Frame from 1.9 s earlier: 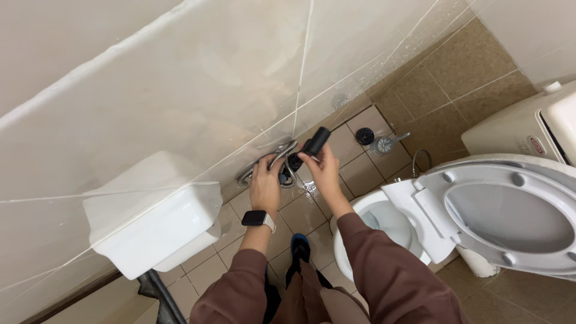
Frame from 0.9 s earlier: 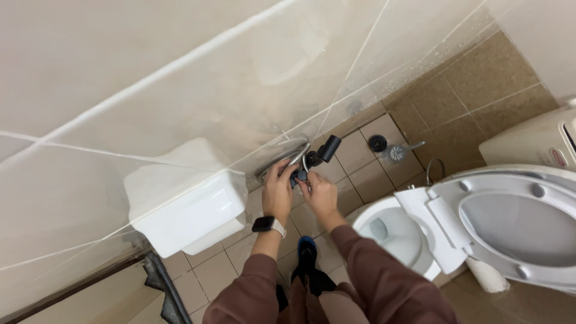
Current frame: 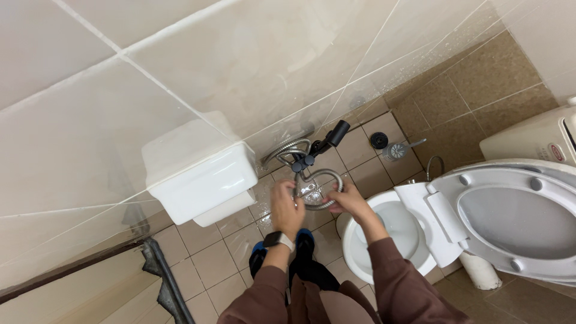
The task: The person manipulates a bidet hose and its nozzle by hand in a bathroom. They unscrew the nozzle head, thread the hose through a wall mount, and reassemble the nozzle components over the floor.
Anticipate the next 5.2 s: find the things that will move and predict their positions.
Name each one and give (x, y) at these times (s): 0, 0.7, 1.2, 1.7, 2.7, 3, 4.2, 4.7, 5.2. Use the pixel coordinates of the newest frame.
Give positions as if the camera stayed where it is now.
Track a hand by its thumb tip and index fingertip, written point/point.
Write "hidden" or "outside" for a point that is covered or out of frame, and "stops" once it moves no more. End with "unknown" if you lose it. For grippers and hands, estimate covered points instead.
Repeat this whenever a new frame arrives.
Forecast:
flexible metal hose: (315, 206) (320, 194) (294, 161) (355, 127) (331, 218) (337, 197) (339, 200) (343, 208) (365, 191)
left hand: (295, 197)/(292, 185) (275, 167)/(270, 168) (294, 169)/(292, 167) (342, 151)/(338, 143) (321, 190)/(314, 176) (302, 170)/(292, 165) (300, 177)/(292, 160) (298, 182)/(282, 169) (347, 194)/(348, 188)
right hand: (330, 193)/(333, 187) (360, 223)/(359, 223) (311, 186)/(313, 174) (376, 104)/(378, 91) (348, 177)/(345, 183) (363, 177)/(359, 187) (368, 189)/(369, 199) (397, 193)/(399, 203) (430, 175)/(422, 184)

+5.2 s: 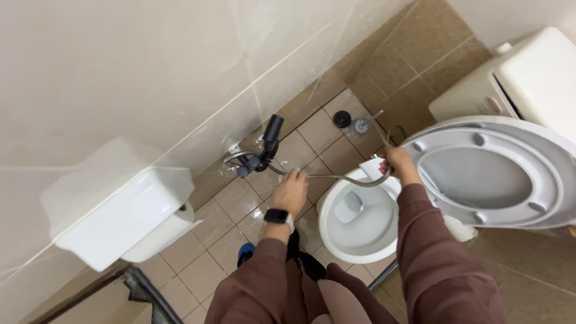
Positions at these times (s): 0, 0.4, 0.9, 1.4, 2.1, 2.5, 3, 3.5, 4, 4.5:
flexible metal hose: (326, 176) (317, 168) (299, 190) (292, 188) (276, 194) (285, 191) (283, 191) (278, 194) (262, 212) (287, 217)
left hand: (305, 185)/(305, 179) (361, 180)/(355, 176) (349, 201)/(341, 202) (325, 210)/(317, 209) (311, 212)/(304, 210) (313, 209)/(307, 210) (320, 189)/(313, 190) (297, 214)/(292, 211) (280, 248)/(284, 232) (283, 262)/(287, 246)
right hand: (388, 146)/(382, 156) (376, 148)/(369, 157) (357, 170)/(351, 177) (342, 183)/(335, 188) (335, 185)/(327, 189) (339, 188)/(332, 190) (352, 175)/(342, 173) (317, 180)/(308, 187) (311, 214)/(301, 220) (308, 248)/(298, 252)

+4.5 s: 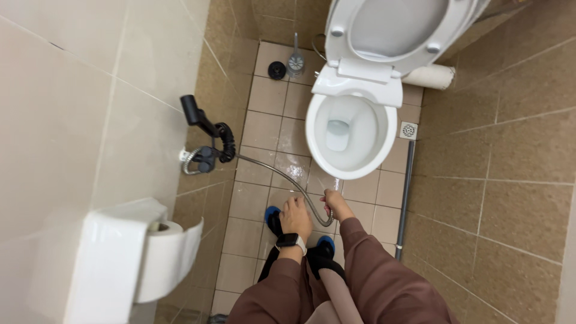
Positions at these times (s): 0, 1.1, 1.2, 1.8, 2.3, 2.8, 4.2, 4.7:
flexible metal hose: (290, 179) (353, 186) (346, 193) (310, 204) (278, 197) (283, 173) (268, 177) (271, 186)
left hand: (309, 214)/(302, 199) (403, 228)/(405, 214) (400, 229)/(402, 214) (363, 227)/(363, 214) (318, 205)/(315, 192) (303, 208)/(296, 189) (287, 203)/(279, 187) (293, 194)/(283, 190)
right hand: (326, 189)/(321, 199) (433, 188)/(426, 198) (439, 187)/(429, 197) (392, 179)/(380, 192) (389, 99)/(373, 117) (319, 141)/(312, 150) (296, 131)/(295, 147) (294, 153)/(299, 153)

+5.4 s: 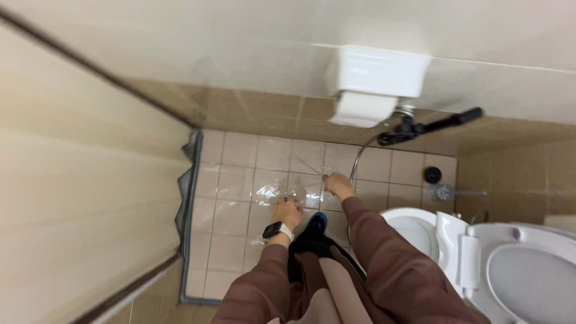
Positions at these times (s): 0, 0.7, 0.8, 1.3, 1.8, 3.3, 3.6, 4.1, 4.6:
flexible metal hose: (356, 162) (338, 150) (341, 149) (311, 165) (295, 147) (271, 197) (269, 205) (259, 220) (263, 215)
left hand: (300, 209)/(296, 199) (241, 207)/(236, 198) (236, 205)/(231, 197) (256, 190)/(248, 184) (245, 192)/(236, 188) (214, 244)/(204, 243) (219, 256)/(210, 255) (221, 273)/(212, 274) (223, 269)/(212, 271)
right hand: (326, 177)/(327, 190) (285, 160)/(291, 163) (287, 154)/(296, 157) (276, 138)/(286, 145) (254, 126)/(266, 123) (215, 198)/(229, 194) (211, 217)/(226, 214) (202, 236)/(217, 230) (199, 231)/(213, 224)

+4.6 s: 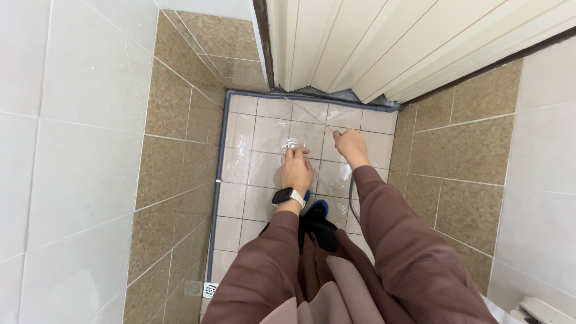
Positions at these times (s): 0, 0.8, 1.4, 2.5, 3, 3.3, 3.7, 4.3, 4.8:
flexible metal hose: (351, 198) (344, 201) (354, 208) (330, 197) (336, 187) (339, 182) (354, 171) (344, 169) (341, 164)
left hand: (308, 162)/(307, 152) (305, 164)/(304, 154) (309, 165)/(308, 155) (291, 163)/(289, 153) (281, 156)/(277, 146) (289, 156)/(285, 147) (300, 159)/(294, 152) (289, 167)/(283, 159) (284, 170)/(278, 163)
right hand: (336, 133)/(340, 145) (330, 132)/(334, 146) (355, 145)/(361, 155) (308, 128)/(313, 141) (301, 118)/(309, 130) (306, 112)/(316, 121) (311, 110)/(321, 116) (302, 111)/(312, 116) (299, 110)/(308, 114)

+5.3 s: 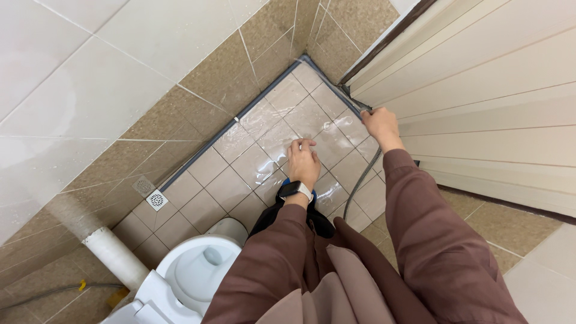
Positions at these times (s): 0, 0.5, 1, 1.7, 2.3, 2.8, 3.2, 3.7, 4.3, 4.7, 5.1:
flexible metal hose: (357, 184) (359, 189) (353, 188) (355, 187) (356, 190) (350, 188) (341, 186) (343, 190) (338, 188) (333, 186) (332, 185)
left hand: (314, 154)/(314, 143) (313, 158)/(313, 148) (312, 159)/(311, 150) (310, 158)/(310, 148) (312, 161)/(312, 151) (310, 164)/(308, 154) (307, 164)/(305, 154) (302, 163)/(300, 154) (280, 168)/(278, 160) (286, 235)/(283, 231) (296, 243)/(295, 237)
right hand: (363, 113)/(365, 122) (367, 120)/(372, 130) (353, 126)/(357, 136) (358, 118)/(363, 128) (361, 128)/(367, 137) (341, 134)/(347, 142) (329, 134)/(335, 140) (333, 139)/(339, 145) (326, 132)/(333, 138) (318, 133)/(326, 139) (316, 132)/(323, 137)

